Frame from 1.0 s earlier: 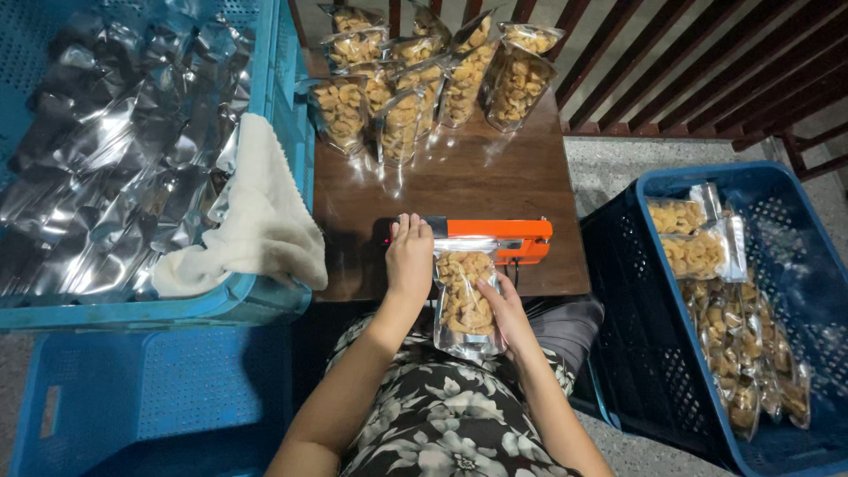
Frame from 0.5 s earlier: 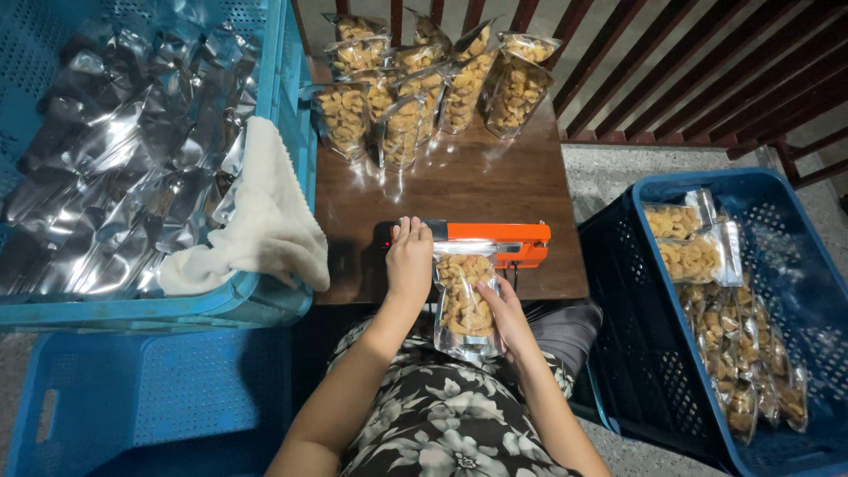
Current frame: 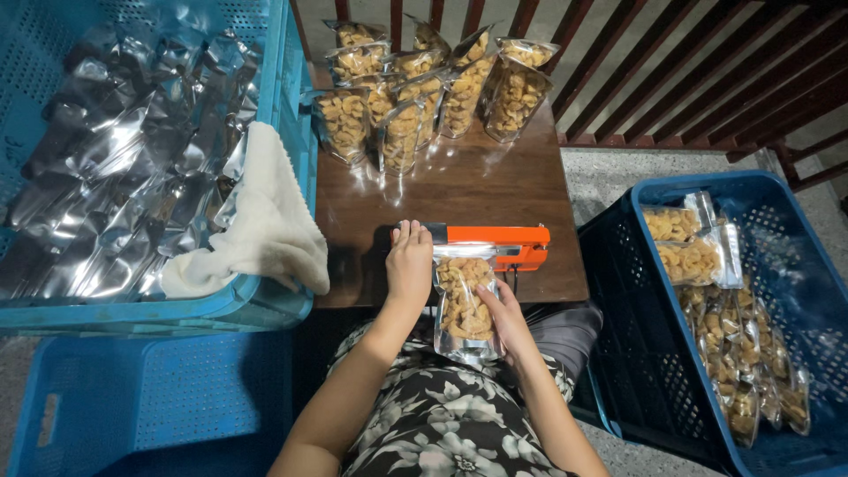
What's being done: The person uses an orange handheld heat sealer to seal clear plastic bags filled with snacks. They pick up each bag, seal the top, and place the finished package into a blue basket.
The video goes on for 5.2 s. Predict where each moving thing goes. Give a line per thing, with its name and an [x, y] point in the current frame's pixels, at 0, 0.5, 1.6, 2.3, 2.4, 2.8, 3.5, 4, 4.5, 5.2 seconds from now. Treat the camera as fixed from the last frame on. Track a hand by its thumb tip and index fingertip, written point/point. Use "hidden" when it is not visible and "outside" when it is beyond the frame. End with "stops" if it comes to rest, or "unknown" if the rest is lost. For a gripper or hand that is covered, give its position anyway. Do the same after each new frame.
clear silver-backed snack pouch: [466, 302] [464, 301] [579, 308] [686, 300] [686, 298] [690, 288] [710, 295] stops
clear silver-backed snack pouch: [515, 99] [515, 99] [515, 99] [515, 99] [515, 99] [515, 99] [527, 110] [537, 114] [513, 245] [467, 305]
left hand: [420, 241]/[420, 229] [419, 244]/[421, 228] [594, 360]/[613, 330] [675, 300]/[686, 302] [664, 307]/[664, 301] [663, 281]/[658, 279] [530, 90]/[547, 60] [548, 76]/[554, 72] [527, 158]/[529, 140] [417, 235]/[418, 220]
right hand: [481, 288]/[479, 278] [481, 287]/[478, 278] [620, 317]/[616, 300] [710, 302]/[683, 312] [695, 295]/[672, 312] [686, 287]/[707, 291] [567, 133]/[582, 110] [552, 146]/[580, 118] [516, 257]/[545, 209] [476, 286]/[475, 283]

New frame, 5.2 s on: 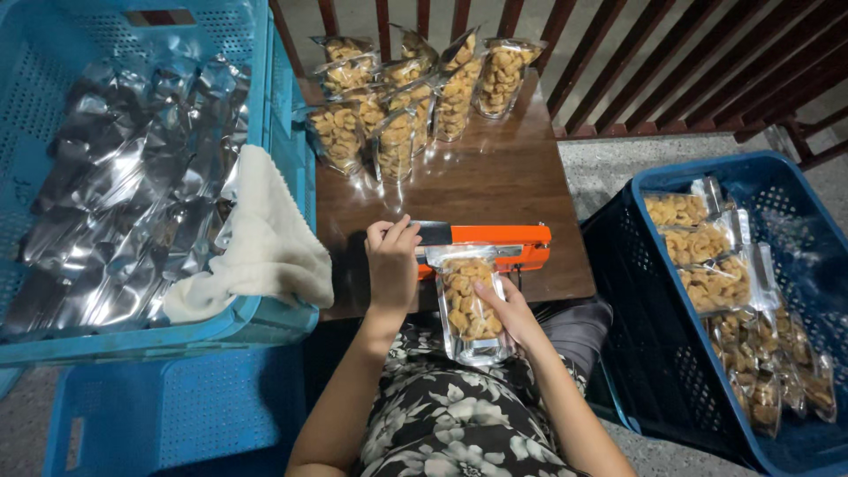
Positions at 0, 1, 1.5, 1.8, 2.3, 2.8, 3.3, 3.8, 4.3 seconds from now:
clear silver-backed snack pouch: [472, 303] [469, 299] [468, 298] [469, 298] [469, 299] [471, 301] [517, 316] [692, 306] [723, 313]
left hand: [415, 239]/[414, 225] [405, 235]/[410, 235] [404, 233]/[407, 236] [404, 234]/[407, 237] [406, 235]/[409, 237] [413, 248]/[416, 234] [487, 286]/[493, 275] [652, 334]/[699, 334] [723, 314]/[733, 317]
right hand: [478, 285]/[477, 282] [479, 281]/[476, 276] [478, 281]/[476, 278] [479, 282]/[477, 279] [480, 282]/[476, 279] [481, 286]/[481, 287] [541, 304]/[526, 298] [707, 316]/[727, 318] [731, 315]/[730, 323]

